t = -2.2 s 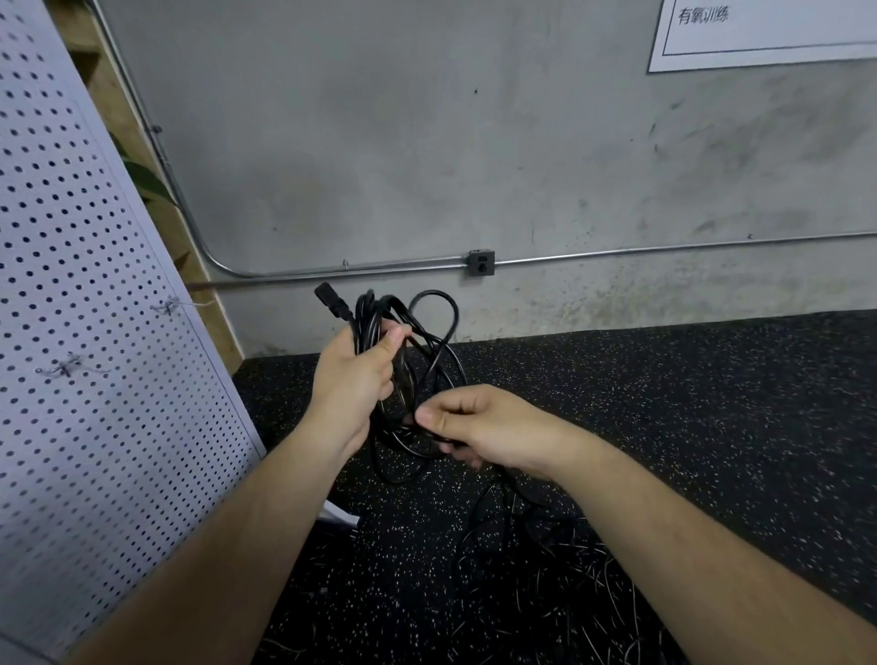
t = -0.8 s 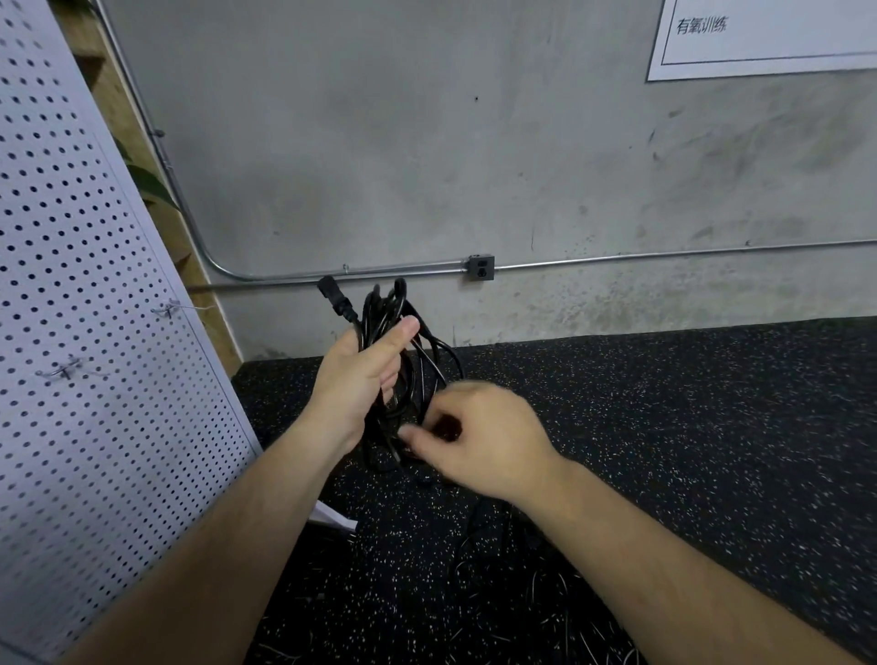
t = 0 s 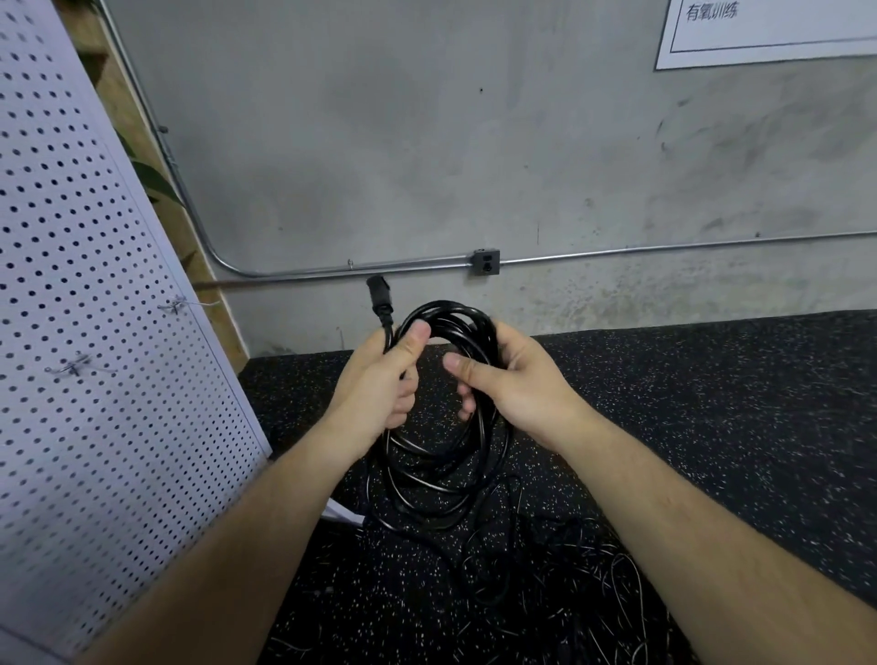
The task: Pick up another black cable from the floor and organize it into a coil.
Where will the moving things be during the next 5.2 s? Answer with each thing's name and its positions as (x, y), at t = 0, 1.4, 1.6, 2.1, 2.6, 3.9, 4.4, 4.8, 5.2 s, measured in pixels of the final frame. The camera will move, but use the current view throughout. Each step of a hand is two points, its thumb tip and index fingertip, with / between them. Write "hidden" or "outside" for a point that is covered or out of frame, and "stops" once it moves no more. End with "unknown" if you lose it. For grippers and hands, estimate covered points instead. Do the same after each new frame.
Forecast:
black power cable: (441, 404) (435, 434) (444, 443) (442, 415) (436, 394) (418, 380) (469, 415) (462, 409) (455, 402)
left hand: (423, 315)/(411, 357) (452, 349)/(455, 357) (470, 366)/(462, 371) (431, 319)/(435, 340) (394, 305)/(413, 345) (410, 336)/(390, 352) (444, 331)/(455, 366) (422, 313)/(434, 352) (406, 313)/(420, 354)
right hand: (446, 361)/(447, 344) (450, 298)/(446, 307) (448, 318)/(452, 324) (441, 382)/(456, 365) (444, 356)/(460, 381) (475, 332)/(463, 329) (451, 328)/(444, 335) (448, 374)/(450, 370) (449, 323)/(468, 362)

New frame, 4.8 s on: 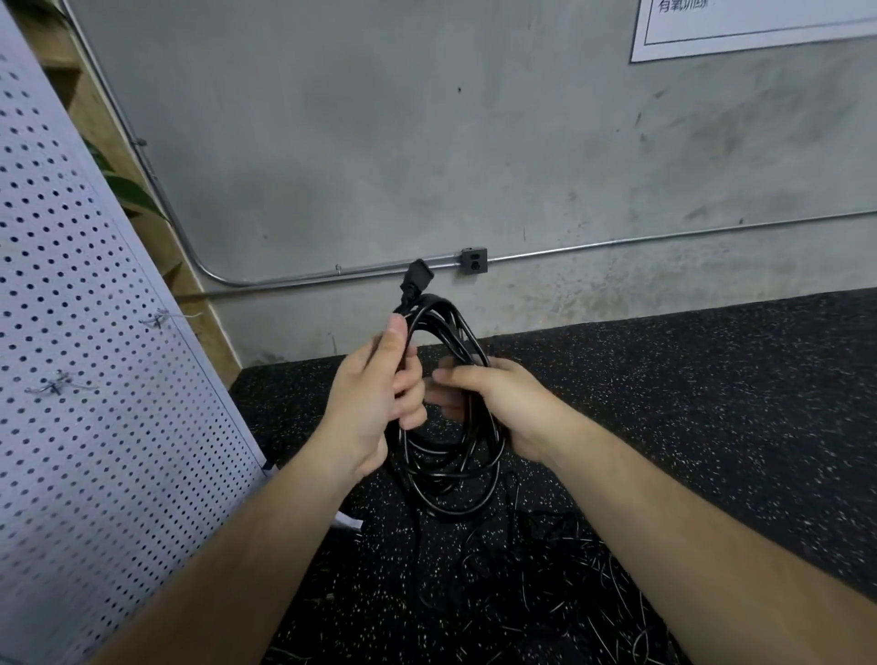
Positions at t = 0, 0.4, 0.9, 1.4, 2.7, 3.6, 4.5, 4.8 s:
black power cable: (445, 409) (437, 401) (436, 380) (392, 338) (435, 342) (388, 333) (433, 359) (444, 378)
left hand: (399, 314)/(413, 353) (383, 316)/(401, 355) (405, 333)/(419, 371) (356, 297)/(365, 335) (430, 338)/(442, 345) (361, 298)/(359, 348) (441, 351)/(442, 344) (435, 346)/(421, 368)
right hand: (429, 374)/(434, 370) (428, 323)/(449, 361) (453, 292)/(466, 339) (371, 523)/(362, 518) (451, 342)/(438, 316) (455, 437)/(466, 444) (444, 317)/(444, 313) (457, 322)/(506, 301)

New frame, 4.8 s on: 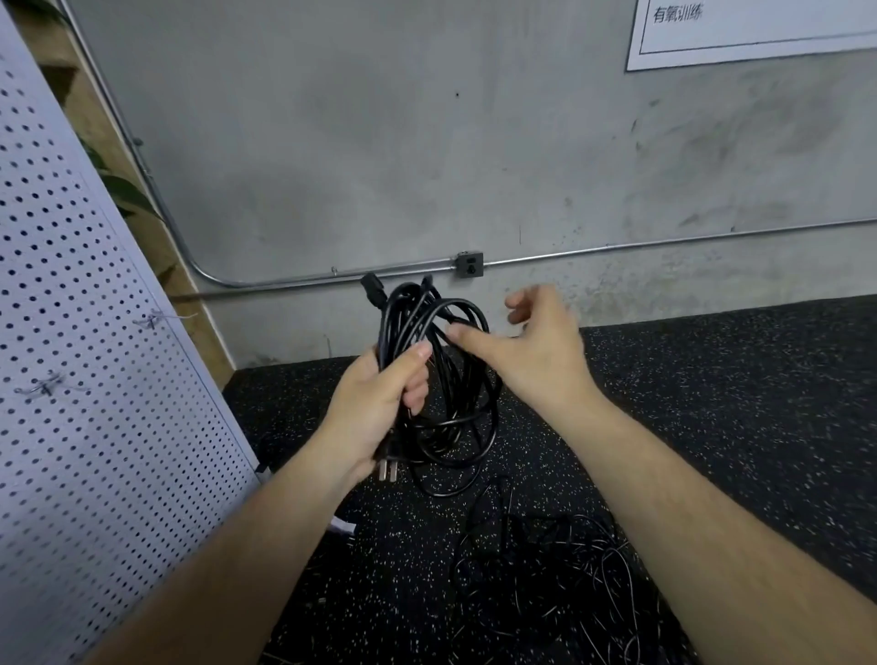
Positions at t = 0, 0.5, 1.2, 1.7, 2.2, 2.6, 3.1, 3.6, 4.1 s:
black power cable: (438, 381) (441, 387) (464, 406) (468, 397) (483, 397) (462, 393) (439, 413) (406, 425) (360, 451)
left hand: (430, 350)/(416, 371) (438, 352)/(417, 382) (454, 409)/(460, 372) (485, 454)/(480, 426) (499, 441)/(490, 425) (468, 391)/(471, 384) (450, 406)/(437, 385) (400, 374)/(397, 374) (349, 406)/(361, 400)
right hand: (452, 326)/(501, 305) (440, 357)/(457, 372) (419, 352)/(449, 369) (448, 349)/(456, 354) (460, 355)/(465, 355) (453, 359)/(449, 355) (448, 362)/(456, 364) (415, 387)/(427, 380) (379, 405)/(377, 392)

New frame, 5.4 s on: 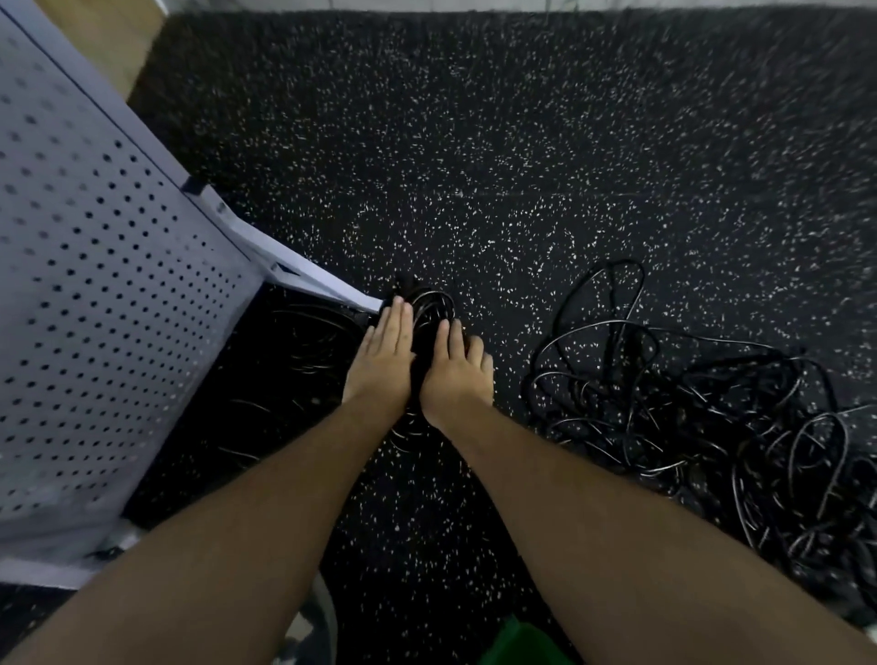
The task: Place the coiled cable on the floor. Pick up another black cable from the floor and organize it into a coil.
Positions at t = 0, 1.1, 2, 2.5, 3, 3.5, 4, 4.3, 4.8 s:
black power cable: (418, 359) (430, 376) stops
left hand: (405, 346)/(395, 301) (700, 480)/(706, 417) unknown
right hand: (435, 365)/(452, 319) (742, 463)/(757, 418) unknown

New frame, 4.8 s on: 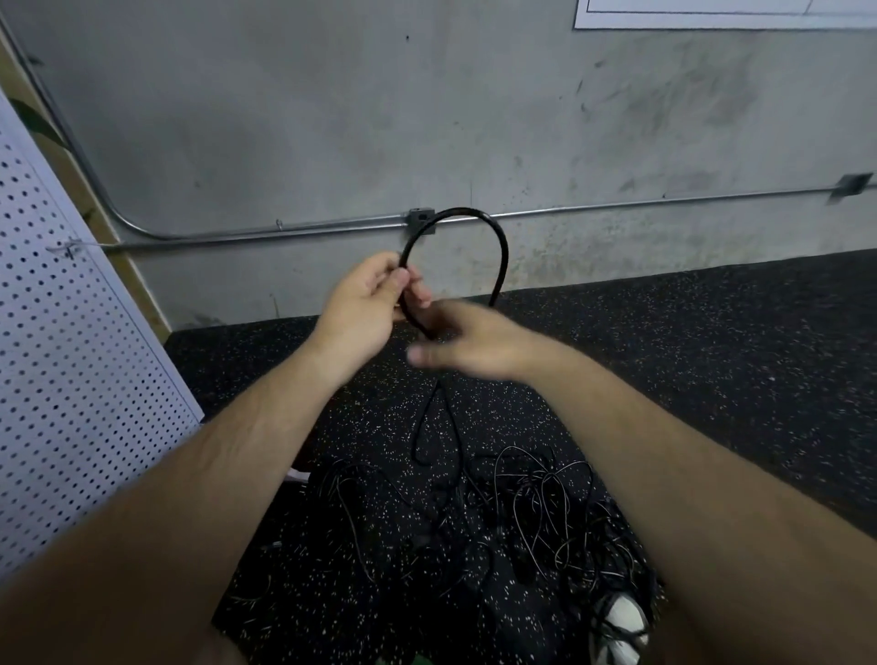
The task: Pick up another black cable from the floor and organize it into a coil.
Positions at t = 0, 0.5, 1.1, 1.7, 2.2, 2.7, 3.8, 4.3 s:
black cable: (449, 295) (443, 303) (453, 264) (436, 285) (405, 319) (461, 306) (448, 305) (406, 257)
left hand: (399, 277)/(419, 279) (441, 308)/(442, 321) (363, 281)/(379, 306) (414, 326)/(420, 345) (384, 273)/(406, 303) (435, 320)/(444, 354) (435, 310)/(447, 331) (349, 253)/(376, 248)
right hand: (406, 349)/(417, 314) (435, 287)/(433, 308) (537, 393)/(533, 385) (444, 282)/(450, 288) (398, 368)/(396, 384) (471, 258)/(463, 281) (438, 290)/(444, 317) (433, 278)/(419, 295)

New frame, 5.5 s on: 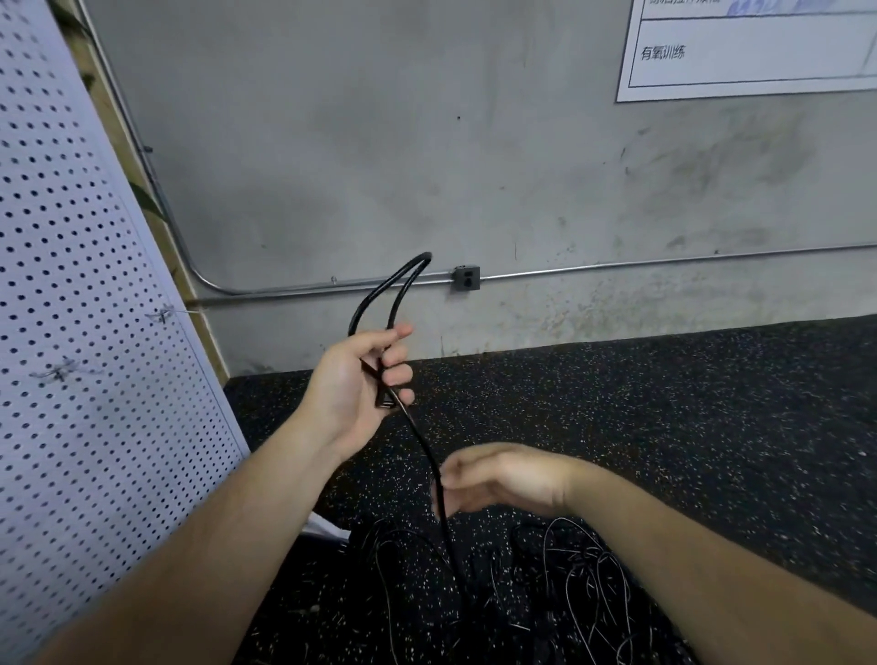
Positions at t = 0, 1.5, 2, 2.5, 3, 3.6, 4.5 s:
black cable: (391, 359) (464, 365) (441, 381) (429, 372) (395, 366) (323, 343) (444, 410)
left hand: (396, 336)/(415, 330) (432, 348)/(434, 320) (413, 355)/(433, 375) (414, 339)/(411, 339) (405, 324)/(422, 320) (324, 305)/(346, 284) (465, 395)/(465, 413)
right hand: (445, 483)/(434, 491) (492, 328)/(482, 330) (458, 356)/(438, 349) (442, 376)/(428, 386) (402, 458)/(423, 425) (491, 500)/(541, 530) (511, 362)/(510, 382)

